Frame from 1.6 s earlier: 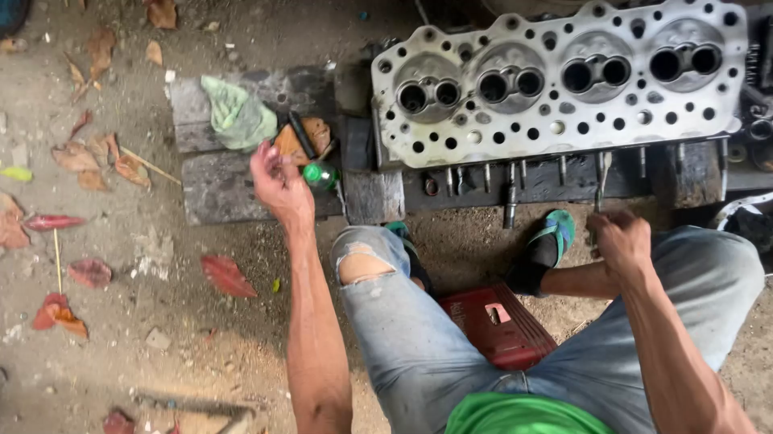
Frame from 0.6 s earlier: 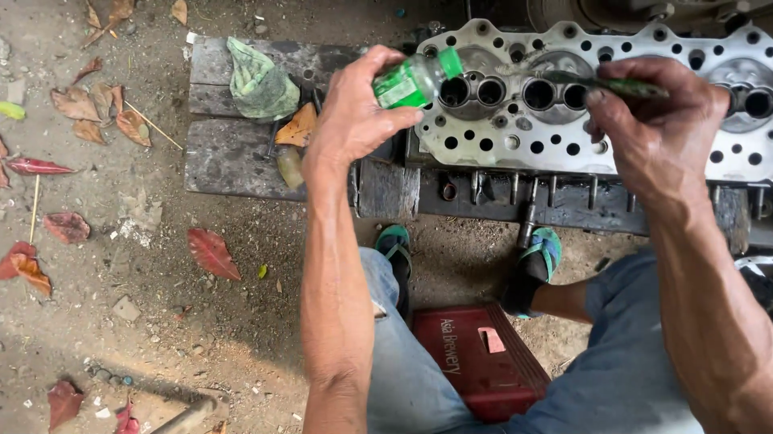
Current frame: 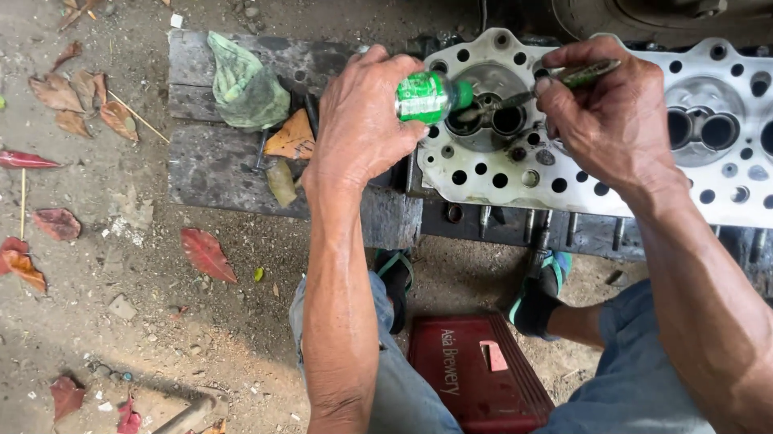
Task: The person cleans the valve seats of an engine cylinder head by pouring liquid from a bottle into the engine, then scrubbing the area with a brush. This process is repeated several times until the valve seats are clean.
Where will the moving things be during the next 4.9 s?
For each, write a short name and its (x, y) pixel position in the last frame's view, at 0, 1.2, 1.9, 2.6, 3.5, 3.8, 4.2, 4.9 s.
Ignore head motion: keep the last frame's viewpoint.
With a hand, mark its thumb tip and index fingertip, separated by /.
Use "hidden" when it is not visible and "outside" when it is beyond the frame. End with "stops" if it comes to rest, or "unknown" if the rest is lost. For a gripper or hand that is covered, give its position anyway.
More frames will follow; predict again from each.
small plastic bottle with green label and cap: (428, 98) (422, 75) (421, 75) (418, 66) (421, 65) (422, 64) (424, 62) (423, 71)
green and white toothbrush: (546, 87) (525, 81) (528, 68) (536, 71) (526, 73) (517, 90) (519, 87) (543, 93)
left hand: (417, 131)/(422, 75) (415, 121)/(418, 51) (410, 125)/(415, 48) (414, 118)/(413, 39) (420, 120)/(417, 38) (426, 115)/(420, 37) (423, 116)/(420, 35) (421, 125)/(420, 43)
right hand: (542, 85)/(548, 75) (510, 87)/(523, 113) (517, 61)/(527, 62) (533, 60)/(542, 83) (515, 60)/(529, 72) (502, 84)/(515, 99) (507, 84)/(507, 93) (533, 81)/(539, 99)

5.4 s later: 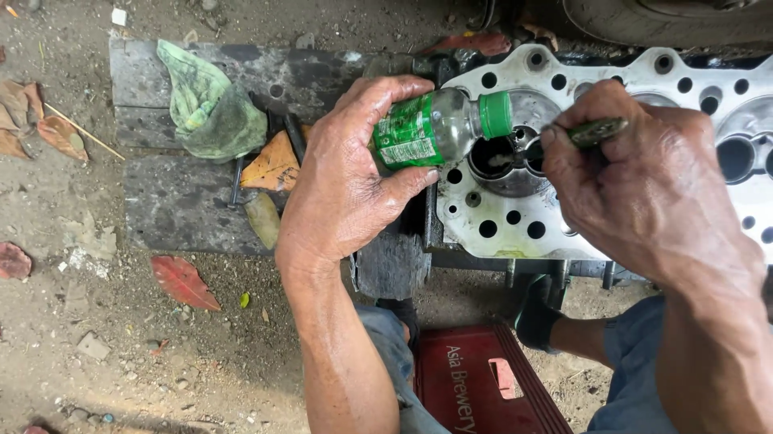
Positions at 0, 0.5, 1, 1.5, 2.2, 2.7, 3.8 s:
small plastic bottle with green label and cap: (432, 128) (416, 120) (419, 143) (419, 139) (431, 126) (422, 131) (406, 136)
green and white toothbrush: (565, 140) (544, 127) (591, 106) (567, 132) (559, 131) (575, 116) (553, 129)
left hand: (428, 183)/(428, 91) (411, 171)/(409, 80) (407, 191)/(410, 111) (402, 186)/(412, 104) (426, 182)/(417, 93) (419, 189)/(405, 93) (408, 191)/(385, 82)
right hand: (557, 126)/(568, 129) (523, 117)/(540, 135) (546, 112)/(560, 114) (533, 134)/(535, 138) (530, 134)/(532, 138) (542, 129)/(547, 124) (514, 141)/(521, 140)

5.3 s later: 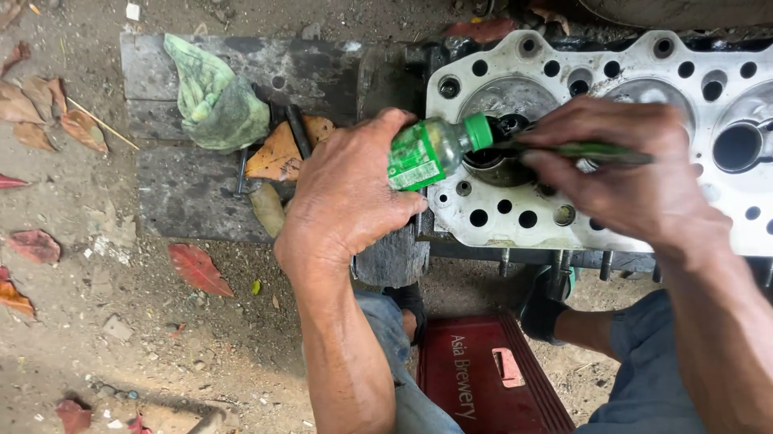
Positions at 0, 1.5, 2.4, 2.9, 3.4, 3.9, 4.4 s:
small plastic bottle with green label and cap: (431, 152) (426, 124) (450, 132) (453, 125) (454, 122) (458, 138) (453, 133)
green and white toothbrush: (565, 148) (552, 91) (613, 101) (558, 96) (635, 83) (619, 95) (597, 114)
left hand: (405, 212)/(410, 134) (414, 173)/(419, 91) (437, 183)/(450, 92) (439, 179)/(451, 86) (437, 176)/(448, 86) (436, 186)/(446, 105) (427, 170)/(437, 103)
right hand: (534, 159)/(526, 145) (537, 87)/(540, 123) (584, 102)/(592, 124) (528, 114)/(553, 155) (609, 88)/(623, 101) (590, 110)/(607, 105) (575, 123)/(578, 135)

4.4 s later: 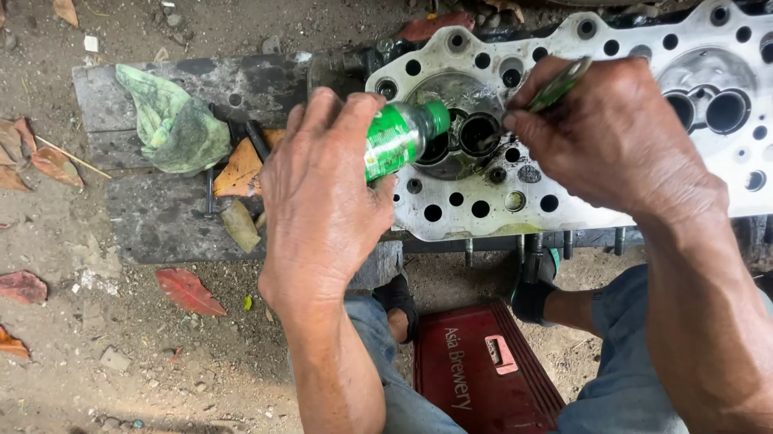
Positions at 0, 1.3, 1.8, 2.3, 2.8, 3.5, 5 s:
small plastic bottle with green label and cap: (399, 136) (425, 141) (386, 124) (382, 135) (368, 134) (364, 145) (373, 145)
green and white toothbrush: (539, 100) (551, 91) (518, 98) (536, 86) (510, 125) (512, 99) (504, 94)
left hand: (379, 175)/(377, 108) (396, 178)/(415, 115) (380, 173)/(375, 83) (363, 177)/(371, 105) (355, 176)/(357, 103) (350, 185)/(352, 118) (365, 188)/(373, 119)
right hand: (520, 111)/(524, 123) (514, 101)/(528, 106) (490, 116)/(502, 131) (493, 92)/(510, 75) (474, 126)/(483, 123) (471, 107)/(486, 97) (479, 107)/(518, 133)

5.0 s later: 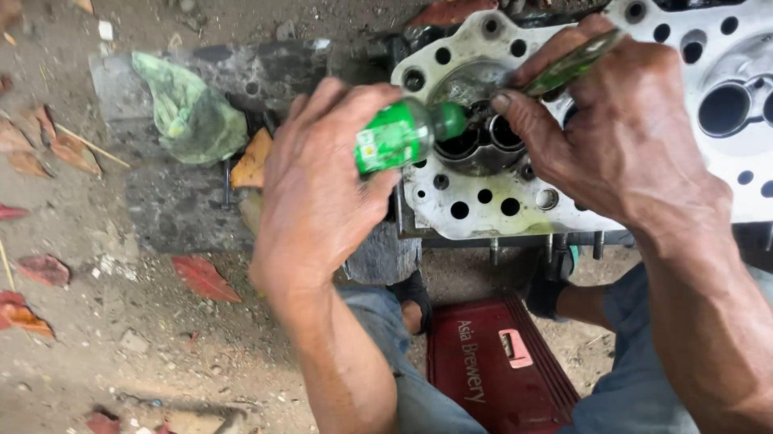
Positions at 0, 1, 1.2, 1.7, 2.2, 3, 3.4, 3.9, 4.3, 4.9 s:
small plastic bottle with green label and cap: (402, 134) (422, 143) (433, 131) (445, 144) (452, 141) (453, 145) (454, 150) (448, 142) stops
green and white toothbrush: (543, 82) (595, 90) (665, 64) (591, 108) (601, 98) (621, 111) (625, 104) (617, 100) (617, 117) (586, 107)
left hand: (392, 177)/(404, 106) (408, 184)/(425, 102) (424, 184)/(435, 88) (427, 184)/(450, 106) (435, 194)/(460, 99) (439, 204)/(463, 102) (438, 204)/(469, 108) (433, 199)/(456, 103) stops
right hand: (515, 96)/(556, 124) (553, 104)/(565, 122) (701, 44)/(691, 70) (556, 115)/(562, 109) (560, 102)/(583, 142) (610, 104)/(625, 96) (648, 88)/(650, 81) (584, 99)/(600, 92) (610, 103)/(630, 92) (582, 102)/(596, 92)

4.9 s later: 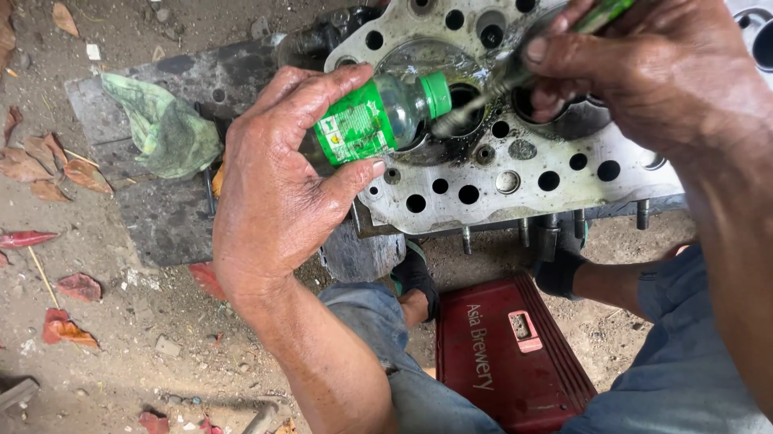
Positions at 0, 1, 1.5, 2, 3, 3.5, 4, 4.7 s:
green and white toothbrush: (543, 54) (558, 39) (535, 42) (552, 45) (571, 57) (547, 47) (544, 37) (535, 28)
left hand: (370, 178)/(368, 71) (375, 177)/(366, 71) (373, 173)/(368, 68) (372, 176)/(363, 67) (365, 179)/(350, 76) (372, 181)/(368, 79) stops
right hand: (537, 51)/(551, 35) (574, 22)/(579, 34) (550, 28)/(555, 18) (571, 14)/(565, 24) (593, 16)/(589, 27) (565, 13)/(569, 9) (572, 7)/(570, 24) (558, 3)/(556, 14)

